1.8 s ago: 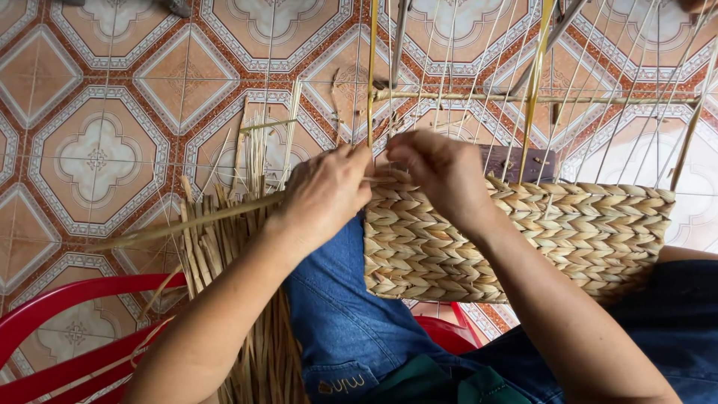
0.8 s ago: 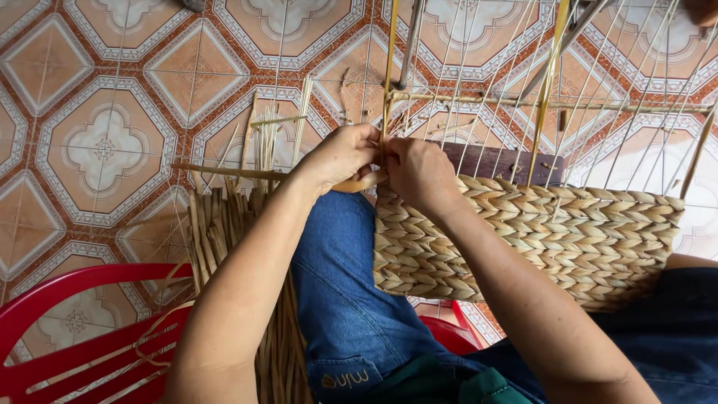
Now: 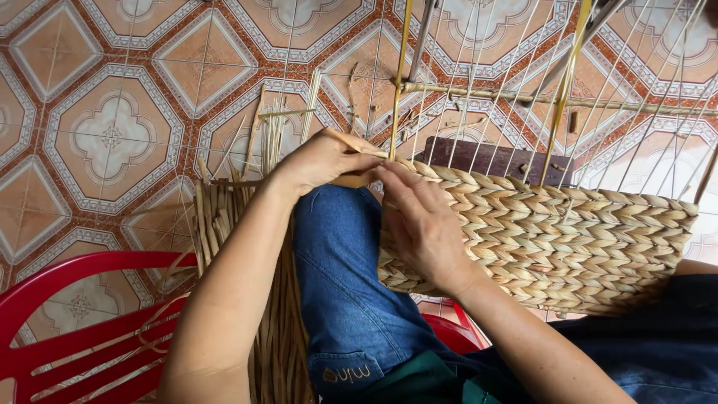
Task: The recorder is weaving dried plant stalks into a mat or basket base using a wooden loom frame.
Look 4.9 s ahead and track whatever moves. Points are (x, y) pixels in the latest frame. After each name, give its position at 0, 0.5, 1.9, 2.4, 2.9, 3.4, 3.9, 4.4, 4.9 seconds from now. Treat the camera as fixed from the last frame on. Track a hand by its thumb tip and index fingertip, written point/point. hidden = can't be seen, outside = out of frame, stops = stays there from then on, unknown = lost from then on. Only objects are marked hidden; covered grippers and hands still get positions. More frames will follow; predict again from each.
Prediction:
woven mat on a stick loom frame: (536, 245) (511, 246) (519, 237) (528, 240) (529, 240) (527, 239) (522, 241) (521, 243) (514, 239)
thick dried stalk: (353, 146) (285, 168) (196, 156) (361, 182) (366, 177) (373, 181) (369, 181) (375, 171) (366, 165)
thin dried stalk with a bent tip: hidden hidden hidden (250, 160) (248, 177) (272, 144) (236, 154) (277, 122) (283, 114)
left hand: (378, 158)/(385, 149) (263, 123)/(269, 123) (79, 91)/(81, 84) (378, 147)/(374, 145) (380, 159)/(382, 158) (375, 174)/(376, 154) (355, 169)/(350, 152) (389, 193)/(380, 173) (366, 160)/(370, 165)
right hand: (397, 208)/(387, 169) (380, 221)/(362, 192) (393, 199)/(381, 175) (403, 154)/(407, 141) (404, 154)/(405, 143) (407, 156)/(405, 142) (365, 160)/(377, 149) (365, 153)/(373, 143) (360, 146)/(367, 137)

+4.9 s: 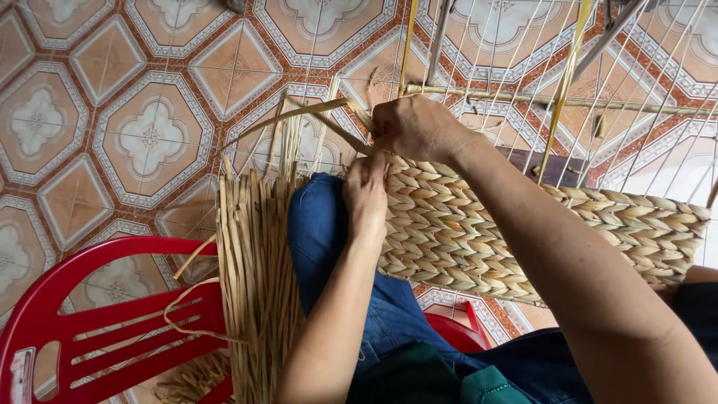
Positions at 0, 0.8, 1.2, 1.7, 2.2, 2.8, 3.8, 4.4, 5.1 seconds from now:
woven mat on a stick loom frame: (527, 238) (545, 242) (539, 240) (542, 242) (545, 243) (543, 237) stops
thick dried stalk: (381, 160) (467, 57) (430, 76) (420, 79) (424, 98) (421, 213) (422, 290) (443, 275) (568, 346)
thin dried stalk with a bent tip: (303, 110) (335, 128) (328, 132) (328, 154) (334, 111) (378, 62) (384, 86) (460, 75) (618, 194)
left hand: (382, 156)/(386, 161) (395, 147)/(408, 147) (392, 148)/(400, 144) (391, 148)/(397, 145) (389, 161)/(390, 153) (402, 149)/(415, 140) (427, 149)/(421, 153) (426, 144)/(435, 142) (426, 145)/(431, 147)
right hand: (375, 141)/(383, 134) (419, 143)/(417, 135) (418, 151)/(419, 136) (416, 140)/(430, 125) (439, 167)/(432, 151) (468, 282)/(457, 287) (434, 146)/(430, 147) (457, 186)/(489, 180) (477, 200)/(480, 189)

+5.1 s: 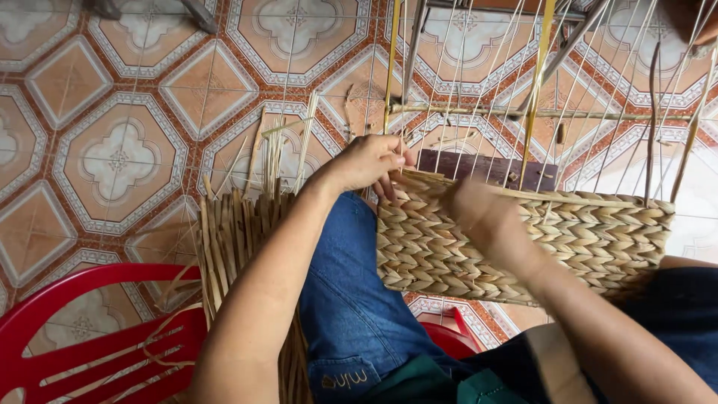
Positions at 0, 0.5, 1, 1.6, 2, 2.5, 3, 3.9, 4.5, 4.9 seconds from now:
thick dried stalk: (550, 348) (489, 88) (578, 180) (547, 180) (598, 177) (573, 222) (536, 226) (610, 220) (497, 89) (622, 188)
thin dried stalk with a bent tip: (583, 200) (590, 220) (481, 261) (496, 278) (462, 182) (581, 84) (623, 165) (609, 209) (600, 233) (509, 213)
left hand: (405, 160)/(409, 161) (411, 159)/(414, 154) (417, 166)/(422, 166) (417, 145)/(413, 136) (432, 180)/(438, 177) (428, 166)/(429, 160) (434, 173)/(435, 172) (439, 168)/(436, 156) (439, 165)/(442, 163) (454, 179)/(458, 170)
right hand: (456, 211)/(458, 200) (438, 150)/(427, 140) (457, 167)/(466, 147) (430, 191)/(446, 182) (461, 173)/(459, 168) (457, 138)/(452, 143) (496, 153)/(486, 149) (488, 195)/(498, 193) (472, 154)/(468, 152) (486, 172)/(498, 165)

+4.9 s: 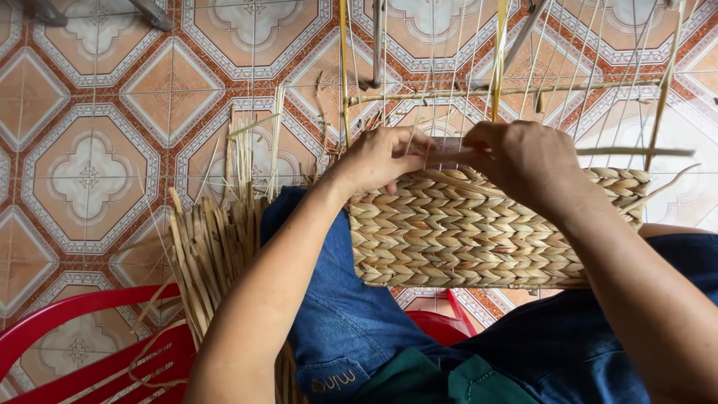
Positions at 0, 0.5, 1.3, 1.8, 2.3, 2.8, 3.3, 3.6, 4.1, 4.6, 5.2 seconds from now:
thick dried stalk: (589, 151) (590, 168) (571, 191) (531, 186) (493, 187) (487, 178) (533, 68) (584, 157) (491, 188) (546, 176) (478, 181)
thin dried stalk with a bent tip: (482, 191) (458, 183) (550, 134) (593, 116) (638, 162) (634, 160) (617, 166) (613, 170) (643, 166) (475, 204) (571, 84)
left hand: (422, 164)/(427, 153) (414, 132)/(404, 134) (428, 154)/(428, 153) (430, 162)/(427, 161) (439, 147)/(439, 156) (445, 164)/(449, 159) (442, 155)/(444, 157) (435, 165)/(444, 167) (457, 149)/(459, 158) (445, 143)/(437, 130) (463, 163)/(460, 167)
right hand: (452, 153)/(465, 143) (467, 180)/(487, 172) (454, 137)/(453, 135) (520, 122)/(494, 124) (500, 178)/(517, 174) (491, 182)/(498, 176) (468, 151)/(468, 147) (488, 146)/(482, 145) (514, 181)/(532, 181) (504, 223)/(501, 203) (490, 165)/(486, 162)

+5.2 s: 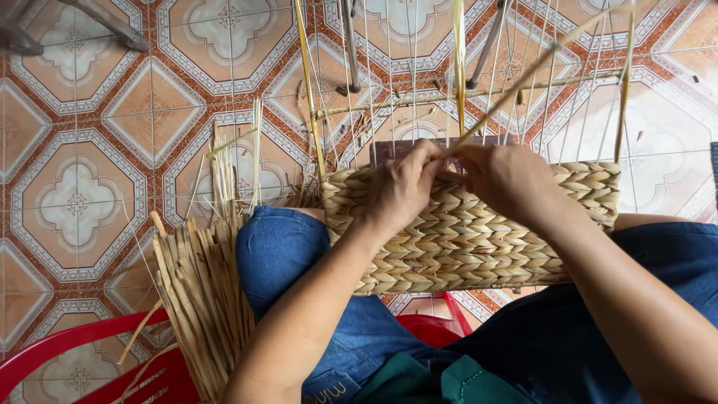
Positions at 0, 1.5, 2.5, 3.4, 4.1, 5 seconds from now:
thick dried stalk: (451, 176) (487, 179) (466, 172) (491, 179) (491, 179) (512, 225)
thin dried stalk with a bent tip: (527, 74) hidden hidden (631, 208) (631, 208) (633, 202)
long pale dried stalk: hidden hidden (161, 255) (128, 290) (601, 142) (638, 217)
left hand: (436, 159)/(434, 164) (340, 162)/(341, 143) (188, 268)/(181, 268) (34, 231)/(30, 220) (439, 204)/(439, 190) (441, 169)/(437, 158)
right hand: (461, 159)/(458, 156) (512, 162)/(520, 154) (498, 162)/(501, 154) (499, 150)/(498, 146) (644, 135)/(624, 111) (469, 179)/(473, 172)

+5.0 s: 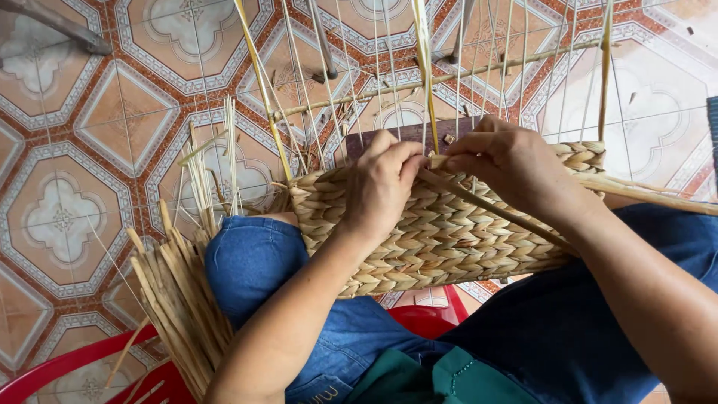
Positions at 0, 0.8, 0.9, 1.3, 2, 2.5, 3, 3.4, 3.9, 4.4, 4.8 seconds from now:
thick dried stalk: (499, 211) (520, 249) (530, 264) (448, 167) (415, 81) (462, 131) (520, 131) (476, 168) (512, 194) (519, 188) (515, 186)
thin dried stalk with a bent tip: (617, 181) (615, 162) (614, 149) (624, 149) (630, 140) (624, 148) (545, 155) (532, 165) (517, 175) (522, 201) (519, 199)
long pale dried stalk: (628, 193) (621, 182) (620, 191) (638, 195) (640, 191) (641, 191) (543, 176) (661, 145) (577, 72) (507, 136) (522, 156)
left hand: (422, 159)/(417, 147) (425, 178)/(416, 172) (424, 161)/(417, 155) (428, 151)/(419, 138) (431, 138)/(427, 143) (433, 147)/(442, 138) (430, 148)/(432, 128) (443, 157)/(454, 153) (443, 147)/(442, 137) (455, 153)/(463, 144) (455, 137)/(450, 131)
right hand: (451, 167)/(455, 158) (426, 167)/(444, 160) (435, 164)/(448, 156) (461, 180)/(467, 166) (462, 123)/(452, 110) (484, 139)/(478, 135) (572, 132)/(579, 125) (499, 148)/(506, 139) (480, 120)/(476, 112) (512, 131)/(518, 108) (517, 162)/(548, 152)

